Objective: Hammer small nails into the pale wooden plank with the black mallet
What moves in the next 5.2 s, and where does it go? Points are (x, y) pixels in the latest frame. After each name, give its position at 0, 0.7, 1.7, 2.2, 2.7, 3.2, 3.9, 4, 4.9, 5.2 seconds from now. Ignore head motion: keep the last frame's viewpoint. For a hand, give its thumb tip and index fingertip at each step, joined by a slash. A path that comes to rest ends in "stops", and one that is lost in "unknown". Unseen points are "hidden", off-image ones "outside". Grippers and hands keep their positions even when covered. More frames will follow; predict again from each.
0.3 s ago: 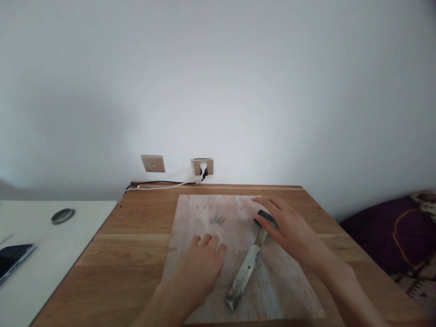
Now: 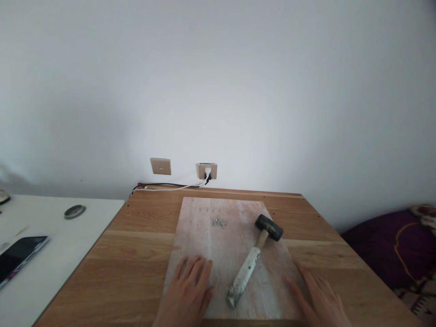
black mallet with white handle: (254, 255) (182, 248) (223, 255) (257, 261) (234, 251) (142, 256) (141, 259) (141, 259) (173, 237) (178, 238)
pale wooden plank: (229, 253) (163, 250) (199, 254) (226, 256) stops
bunch of small nails: (219, 223) (164, 222) (190, 222) (220, 232) stops
left hand: (207, 285)/(214, 266) (130, 275)/(136, 262) (149, 278)/(152, 266) (242, 300)/(234, 275) (236, 271)/(235, 276) (148, 274)/(146, 275) (143, 279)/(145, 276) (143, 279)/(145, 277) (172, 251)/(176, 246) (176, 254)/(181, 247)
right hand: (295, 278)/(292, 263) (221, 285)/(219, 261) (268, 290)/(260, 271) unknown

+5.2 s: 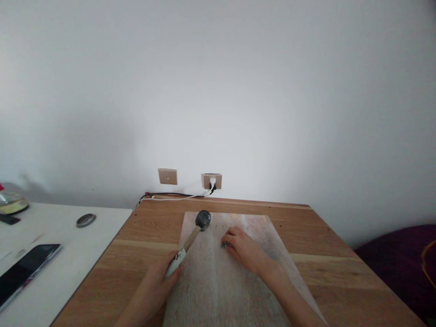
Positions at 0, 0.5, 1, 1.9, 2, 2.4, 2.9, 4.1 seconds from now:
black mallet with white handle: (184, 249) (182, 247) (180, 248) (193, 242) (193, 243) (190, 241) (190, 243) (200, 240)
left hand: (183, 265)/(187, 258) (182, 263)/(185, 257) (182, 264)/(182, 261) (193, 258)/(196, 252) (194, 258)/(196, 251) (193, 257)/(193, 250) (191, 259)/(190, 251) (202, 253)/(201, 249)
right hand: (229, 245)/(221, 248) (226, 243)/(221, 243) (204, 226)/(206, 221) (220, 227)/(219, 228) (216, 237)/(216, 237) (216, 252)/(206, 250) (221, 226)/(213, 226) (217, 226)/(219, 225)

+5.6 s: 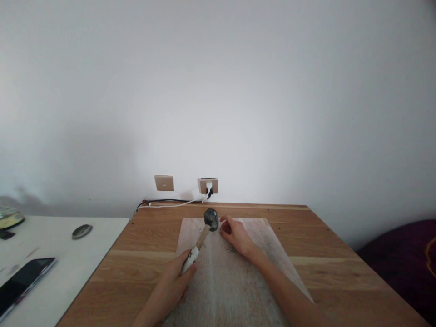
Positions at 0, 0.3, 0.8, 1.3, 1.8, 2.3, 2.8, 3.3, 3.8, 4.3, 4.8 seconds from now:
black mallet with white handle: (196, 248) (204, 243) (202, 241) (201, 243) (208, 242) (215, 242) (210, 240) (205, 242) (217, 242) (224, 242) (219, 241)
left hand: (200, 262)/(198, 258) (206, 258)/(204, 260) (206, 255)/(202, 255) (204, 256)/(201, 259) (211, 256)/(207, 258) (219, 255)/(214, 257) (215, 254)/(210, 256) (207, 256)/(206, 258) (218, 257)/(217, 259) (226, 257)/(224, 257) (222, 255)/(219, 257)
right hand: (224, 232)/(219, 226) (227, 233)/(223, 221) (237, 245)/(230, 249) (232, 230)/(227, 229) (233, 232)/(228, 229) (242, 246)/(235, 243) (242, 251)/(233, 253) (243, 231)/(238, 230) (239, 232)/(234, 220) (246, 260)/(238, 263) (252, 228)/(246, 228)

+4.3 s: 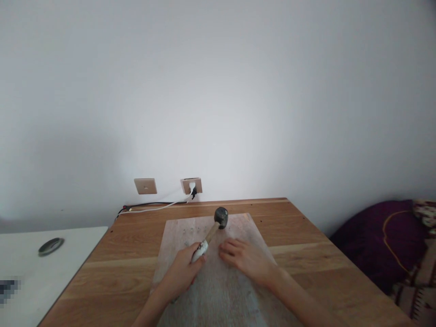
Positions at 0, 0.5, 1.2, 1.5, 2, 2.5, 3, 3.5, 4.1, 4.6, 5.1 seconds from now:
black mallet with white handle: (206, 242) (201, 241) (210, 240) (213, 240) (214, 241) (188, 231) (205, 237) (208, 240) (227, 237) (233, 258) (231, 268)
bunch of small nails: (194, 232) (194, 232) (194, 232) (194, 232) (194, 232) (194, 232) (194, 232) (194, 232) (194, 232) (194, 232) (212, 229)
left hand: (207, 256)/(207, 256) (203, 255)/(201, 257) (210, 255)/(210, 256) (215, 254)/(214, 257) (216, 255)/(214, 258) (191, 243)/(190, 244) (207, 251)/(206, 249) (209, 256)/(209, 256) (229, 250)/(228, 252) (222, 276)/(226, 262) (170, 280)/(166, 269)
right hand: (227, 257)/(220, 261) (235, 225)/(229, 225) (232, 228)/(227, 223) (233, 228)/(230, 223) (236, 235)/(233, 232) (183, 248)/(179, 248) (241, 223)/(236, 223) (241, 227)/(236, 227) (251, 234)/(249, 217) (272, 246)/(271, 235) (282, 312)/(278, 285)

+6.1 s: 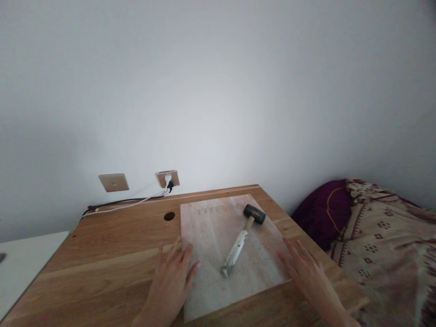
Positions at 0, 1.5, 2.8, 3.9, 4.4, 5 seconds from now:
black mallet with white handle: (243, 235) (215, 257) stops
pale wooden plank: (229, 248) (186, 258) stops
bunch of small nails: (217, 208) (188, 220) (160, 216) (166, 218) (177, 211) (183, 226)
left hand: (195, 264)/(194, 249) (158, 224)/(165, 228) (166, 205)/(168, 213) (174, 208)/(173, 218) (185, 206)/(183, 213) (195, 228)/(193, 231)
right hand: (295, 264)/(275, 252) (205, 208)/(208, 205) (193, 213)/(196, 210) (187, 210)/(190, 206) (198, 203)/(201, 212) (197, 209)/(195, 208)

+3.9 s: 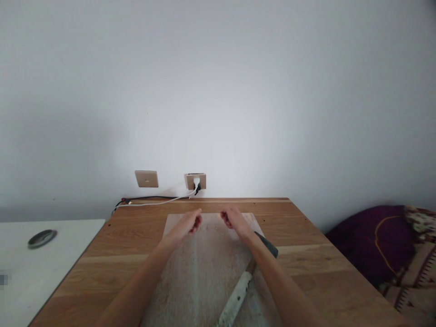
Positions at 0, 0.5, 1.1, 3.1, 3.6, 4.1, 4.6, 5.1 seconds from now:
black mallet with white handle: (247, 274) (247, 274) (247, 274) (180, 269) (171, 271) (246, 278) (249, 274) (148, 257)
pale wooden plank: (213, 268) (213, 268) (213, 268) (155, 276) (147, 278) (217, 282) (217, 278) (217, 278)
bunch of small nails: (198, 222) (209, 217) (219, 235) (155, 255) (124, 265) (224, 271) stops
left hand: (202, 211)/(200, 222) (212, 211)/(211, 218) (224, 237)/(222, 239) unknown
right hand: (214, 215)/(215, 211) (227, 210)/(231, 221) (232, 218)/(228, 216) (220, 322)/(215, 297) (214, 314)/(209, 289) (293, 312)/(284, 294) (306, 309)/(298, 290) (227, 240)/(221, 237)

